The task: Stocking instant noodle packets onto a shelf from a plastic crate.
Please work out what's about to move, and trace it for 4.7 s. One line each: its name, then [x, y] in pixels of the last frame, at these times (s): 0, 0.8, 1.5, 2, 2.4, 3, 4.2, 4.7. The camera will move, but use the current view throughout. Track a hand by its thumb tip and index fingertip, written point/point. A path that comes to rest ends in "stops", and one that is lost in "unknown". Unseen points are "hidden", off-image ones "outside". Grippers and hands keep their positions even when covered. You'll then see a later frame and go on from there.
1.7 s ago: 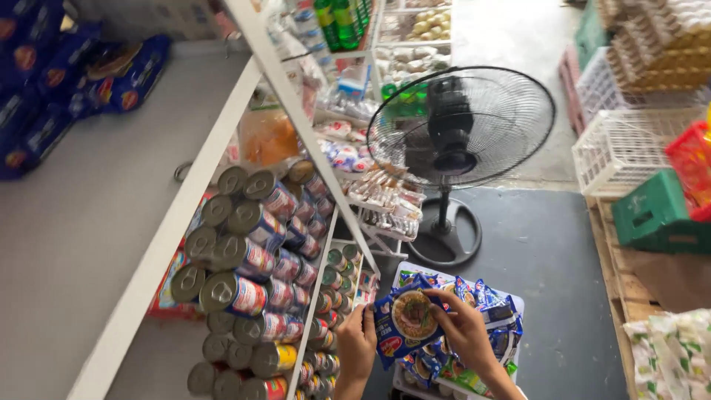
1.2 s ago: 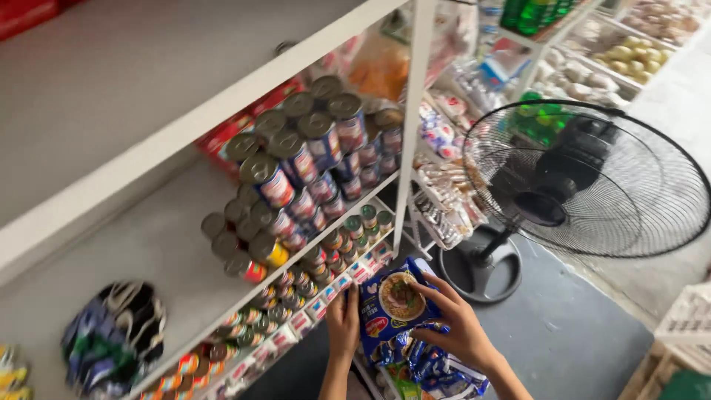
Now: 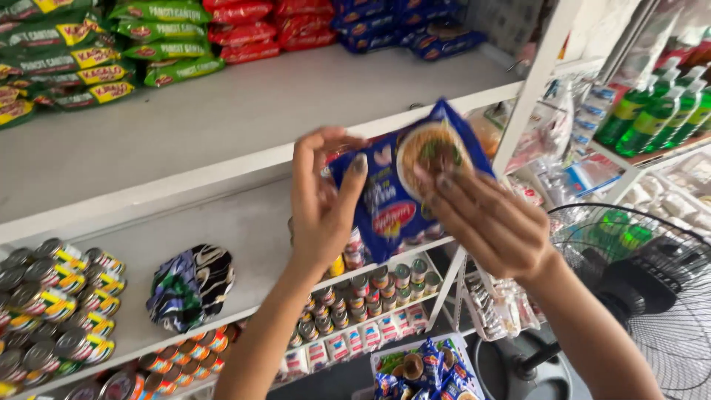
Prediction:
blue instant noodle packet: [409, 178] [394, 30] [389, 52] [391, 53] [392, 55] [386, 54] hidden hidden
blue instant noodle packet: hidden hidden hidden hidden hidden hidden [489, 382] [472, 388]
blue instant noodle packet: [447, 40] [447, 40] [447, 40] [447, 44] [441, 43] [432, 44] hidden hidden
left hand: [363, 165]/[340, 135] [373, 35]/[378, 39] [375, 72]/[375, 62] [374, 75]/[391, 43] [387, 69]/[395, 50] [379, 70]/[407, 51] [448, 268]/[453, 259] [457, 392]/[457, 373]
right hand: [438, 202]/[432, 190] [405, 34]/[397, 21] [405, 64]/[395, 47] [430, 66]/[426, 24] [433, 44]/[437, 43] [434, 65]/[431, 37] [478, 263]/[471, 255] [484, 391]/[487, 377]

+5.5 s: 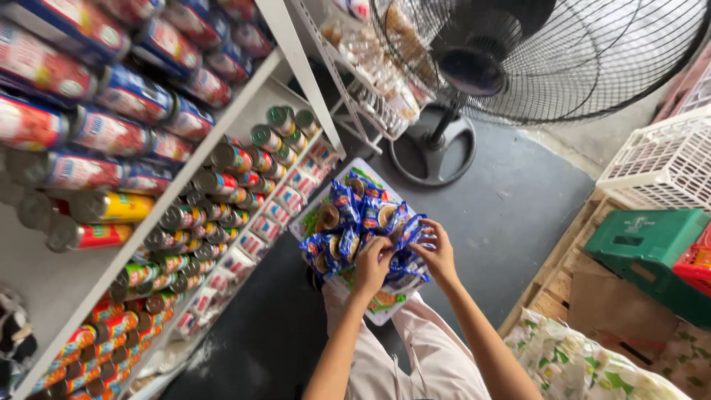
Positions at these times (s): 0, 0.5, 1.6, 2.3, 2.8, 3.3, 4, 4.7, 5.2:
blue instant noodle packet: [407, 244] [341, 316] [324, 383] [260, 399] hidden hidden hidden hidden hidden
left hand: [393, 249]/[390, 244] [295, 376]/[298, 343] [238, 344]/[256, 332] [241, 364]/[254, 382] unknown
right hand: [410, 242]/[423, 218] [368, 265]/[354, 253] [396, 301]/[390, 292] [328, 397]/[306, 395] unknown

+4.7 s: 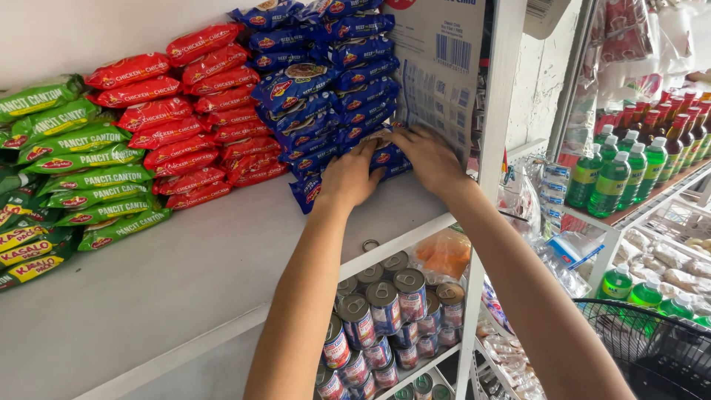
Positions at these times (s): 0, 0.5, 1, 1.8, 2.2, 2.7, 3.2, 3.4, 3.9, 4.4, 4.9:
left hand: [382, 172]/[373, 137] [392, 178]/[364, 151] [444, 303]/[441, 280] outside outside outside outside outside outside outside outside
right hand: [420, 158]/[384, 133] [418, 161]/[407, 120] [471, 308]/[456, 289] outside outside outside outside outside outside outside outside

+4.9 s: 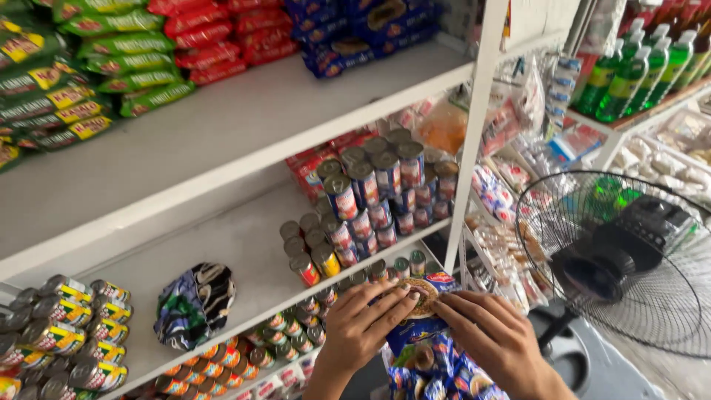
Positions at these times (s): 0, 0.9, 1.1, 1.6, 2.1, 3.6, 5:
blue instant noodle packet: [391, 16] [391, 16] [391, 16] [391, 16] [391, 16] [366, 23] hidden
blue instant noodle packet: [418, 302] [313, 9] [309, 33] [310, 49] [311, 44] [316, 37] hidden
left hand: [397, 312]/[413, 293] [297, 35]/[300, 26] [294, 59]/[301, 55] [290, 71]/[294, 70] [288, 87]/[297, 43] [319, 81]/[318, 41] [442, 345]/[441, 343]
right hand: [451, 332]/[438, 298] [345, 18]/[331, 3] [342, 42]/[324, 22] [341, 58]/[322, 40] [342, 55]/[327, 40] [367, 36]/[378, 24] [471, 373]/[467, 364]

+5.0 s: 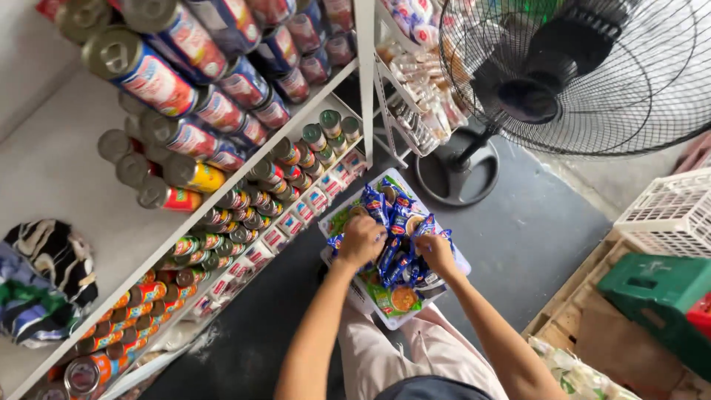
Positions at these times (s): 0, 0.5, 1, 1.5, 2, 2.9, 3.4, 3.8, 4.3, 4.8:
blue instant noodle packet: [422, 231] [418, 239] [421, 235] [378, 246] [339, 258] [273, 298] [213, 253] hidden hidden hidden
left hand: [386, 237]/[384, 234] [419, 267]/[415, 251] [422, 253]/[415, 241] [365, 253]/[350, 245] [286, 265]/[289, 269] [243, 305]/[253, 329] [169, 273]/[190, 315] unknown
right hand: [418, 246]/[414, 239] [423, 288]/[418, 280] [431, 277]/[429, 270] [412, 226]/[405, 217] [377, 231]/[379, 236] [310, 305]/[330, 258] [271, 303]/[237, 305] unknown

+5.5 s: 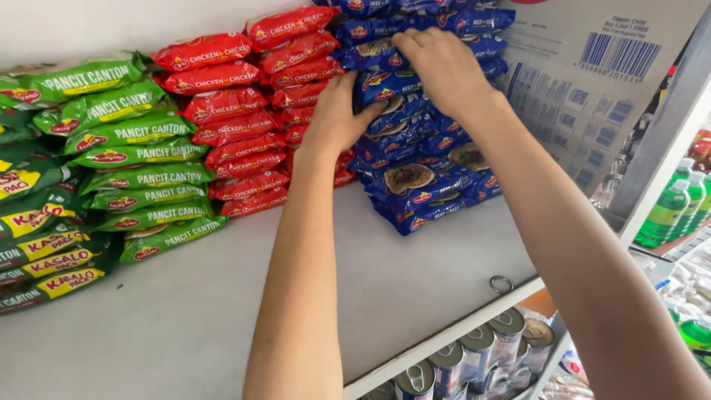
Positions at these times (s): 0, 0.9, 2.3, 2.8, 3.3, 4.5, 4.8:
blue instant noodle packet: [375, 53] [390, 54] [416, 50] hidden hidden hidden hidden
left hand: [384, 104]/[351, 58] [380, 75]/[367, 45] [409, 61]/[400, 0] [527, 225]/[522, 202] outside outside outside
right hand: [422, 59]/[398, 31] [475, 44]/outside [484, 76]/[496, 27] [564, 238]/[556, 197] outside outside outside

